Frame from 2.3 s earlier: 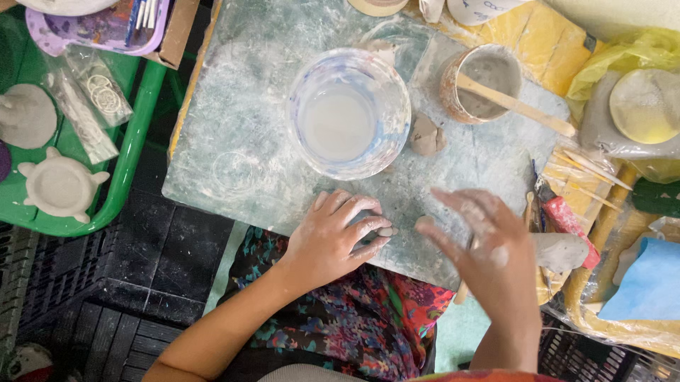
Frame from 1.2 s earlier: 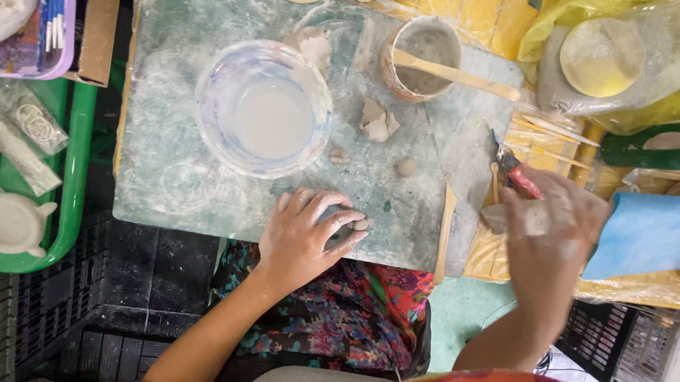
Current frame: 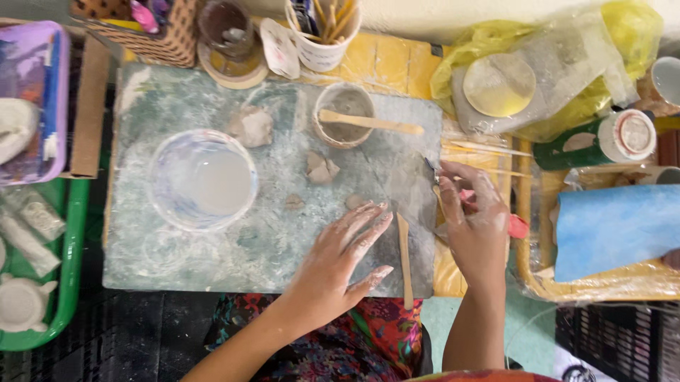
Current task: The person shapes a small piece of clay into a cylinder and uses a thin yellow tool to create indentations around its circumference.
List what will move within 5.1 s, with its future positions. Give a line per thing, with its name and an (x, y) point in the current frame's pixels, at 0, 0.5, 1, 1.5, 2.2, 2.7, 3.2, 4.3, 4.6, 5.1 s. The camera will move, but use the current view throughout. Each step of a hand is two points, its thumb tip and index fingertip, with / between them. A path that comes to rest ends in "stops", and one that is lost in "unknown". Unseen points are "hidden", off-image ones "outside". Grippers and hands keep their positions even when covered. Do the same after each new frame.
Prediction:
thin yellow tool: hidden (478, 148) (478, 148) (481, 149) (488, 179) (428, 219) (407, 237) (342, 115) (332, 117) (346, 114)
left hand: (387, 272)/(388, 215) (393, 263)/(391, 202) (418, 268)/(424, 213) (416, 270)/(424, 219) (405, 255)/(411, 219) (374, 241)/(370, 223) (351, 246)/(358, 233) (288, 239)/(278, 220) stops
right hand: (443, 183)/(445, 167) (399, 200)/(405, 190) (511, 187)/(517, 183) (488, 162)/(491, 153) (475, 197)/(478, 175) (420, 228)/(425, 216) (408, 247)/(401, 228) (333, 120)/(347, 116) (342, 120)/(337, 111) (339, 119)/(343, 113)

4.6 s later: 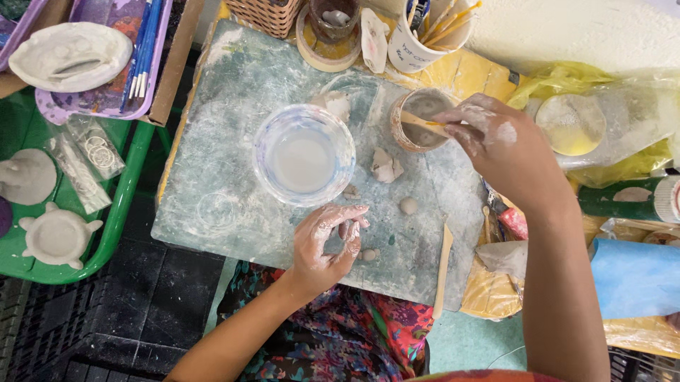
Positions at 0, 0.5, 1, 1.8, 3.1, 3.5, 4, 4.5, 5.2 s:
thin yellow tool: (441, 124) (458, 125) (435, 126) (445, 111) (433, 108) (445, 104) (436, 107) (432, 110) (432, 114)
left hand: (358, 229)/(360, 210) (359, 229)/(362, 207) (359, 227)/(363, 204) (361, 230)/(366, 203) (362, 228)/(368, 200) stops
right hand: (447, 129)/(442, 120) (444, 128)/(449, 123) (437, 134)/(438, 126) (451, 143)/(442, 101) (437, 125)/(437, 108) (447, 124)/(445, 93) (435, 119)/(436, 100) (431, 123)/(438, 110) (430, 122)/(435, 113)

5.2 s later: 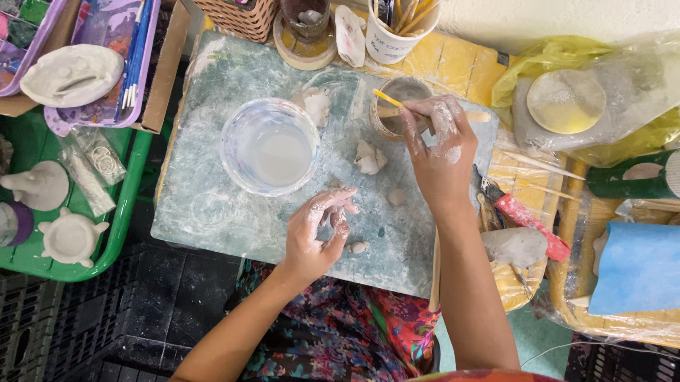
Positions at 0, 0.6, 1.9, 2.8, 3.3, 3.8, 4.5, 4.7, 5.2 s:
thin yellow tool: (401, 105) (403, 102) (406, 93) (414, 88) (415, 82) (403, 96) (415, 83) (413, 79) (409, 89)
right hand: (405, 114)/(408, 104) (410, 116)/(409, 101) (421, 109)/(410, 84) (427, 114)/(420, 85) (427, 110)/(419, 79) (417, 112)/(413, 94) (430, 108)/(427, 85) (430, 108)/(422, 81) (422, 107)/(417, 88)

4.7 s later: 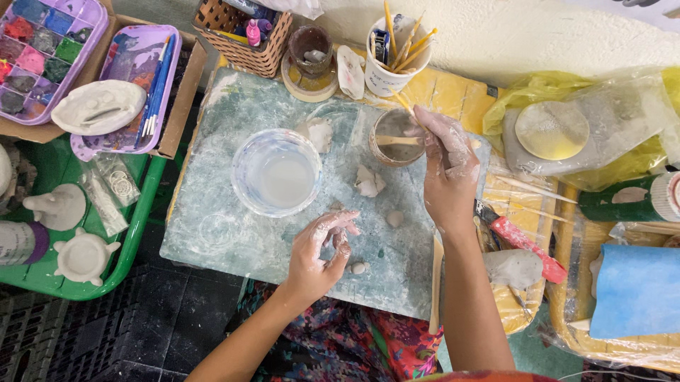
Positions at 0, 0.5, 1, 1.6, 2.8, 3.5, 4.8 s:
thin yellow tool: (410, 111) (406, 120) (404, 134) (406, 134) (406, 132) (403, 135) (398, 125)
right hand: (426, 136)/(417, 113) (419, 136)/(414, 119) (407, 139)/(411, 131) (406, 139)/(410, 130) (408, 139)/(408, 129) (403, 142)/(407, 132) (410, 145)/(403, 121)

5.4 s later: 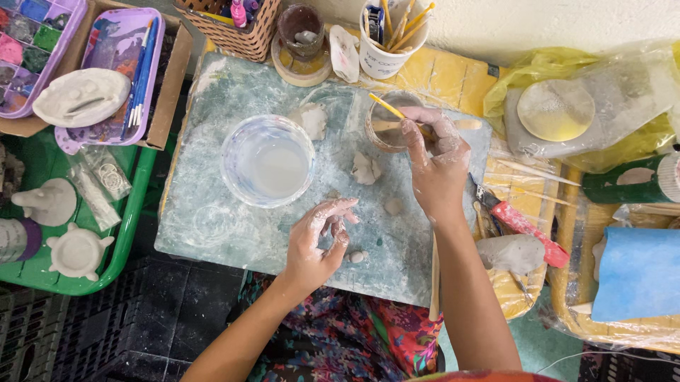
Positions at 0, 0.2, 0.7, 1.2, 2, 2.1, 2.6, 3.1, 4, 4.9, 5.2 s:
thin yellow tool: (399, 115) (401, 115) (407, 121) (416, 160) (432, 231) (407, 214) (313, 157) (409, 224) (392, 268) stops
small clay cylinder: (357, 256) (357, 256) (357, 256) (356, 249) hidden hidden hidden hidden (358, 238) stops
left hand: (345, 227)/(350, 199) (344, 228)/(349, 199) (347, 231)/(352, 202) (359, 264)/(362, 228) (360, 260)/(365, 228) (365, 262)/(368, 227) (361, 270)/(367, 230) (356, 275)/(369, 226) (360, 258)/(369, 218) stops
right hand: (406, 125)/(405, 116) (407, 123)/(406, 117) (414, 126)/(417, 127) (432, 125)/(430, 109) (442, 233)/(453, 228) (417, 212)/(443, 211) (300, 160)/(310, 145) (416, 213)/(430, 217) (394, 272)/(398, 263) (390, 267)/(394, 257) (391, 272)/(396, 263)

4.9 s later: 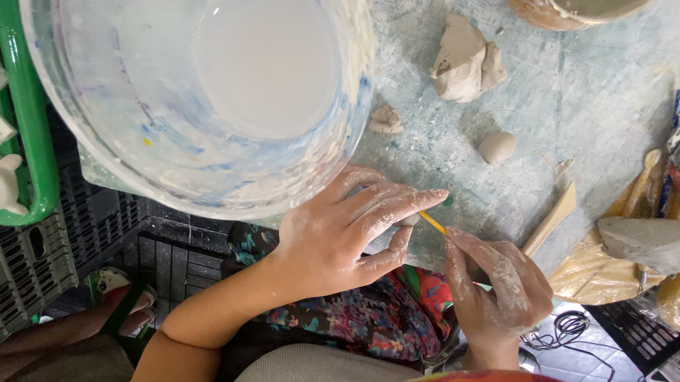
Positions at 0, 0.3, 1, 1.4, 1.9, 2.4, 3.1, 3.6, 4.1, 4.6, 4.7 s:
thin yellow tool: (450, 237) (447, 240) (454, 235) (455, 238) (457, 238) (458, 238) (490, 246) (474, 246) (483, 263) (494, 306) (495, 319)
small clay cylinder: (408, 220) (406, 220) (410, 218) (411, 217) (412, 217) (412, 218) (409, 221) (403, 225) (426, 257) (445, 275) hidden
left hand: (404, 230)/(437, 189) (405, 229)/(436, 188) (406, 224)/(439, 187) (408, 225)/(442, 187) (409, 227)/(441, 186) (411, 228)/(442, 187) (407, 231)/(440, 194) (410, 244)/(425, 178) (418, 273)/(434, 232) (419, 295)/(465, 311) (418, 303)/(451, 303)
right hand: (450, 237)/(464, 232) (449, 243)/(462, 236) (456, 238)/(469, 233) (454, 239)/(467, 232) (457, 236)/(469, 230) (456, 236)/(470, 231) (487, 243)/(501, 240) (480, 249)/(488, 243) (432, 265)/(460, 237) (444, 269)/(471, 258) (444, 269)/(471, 264)

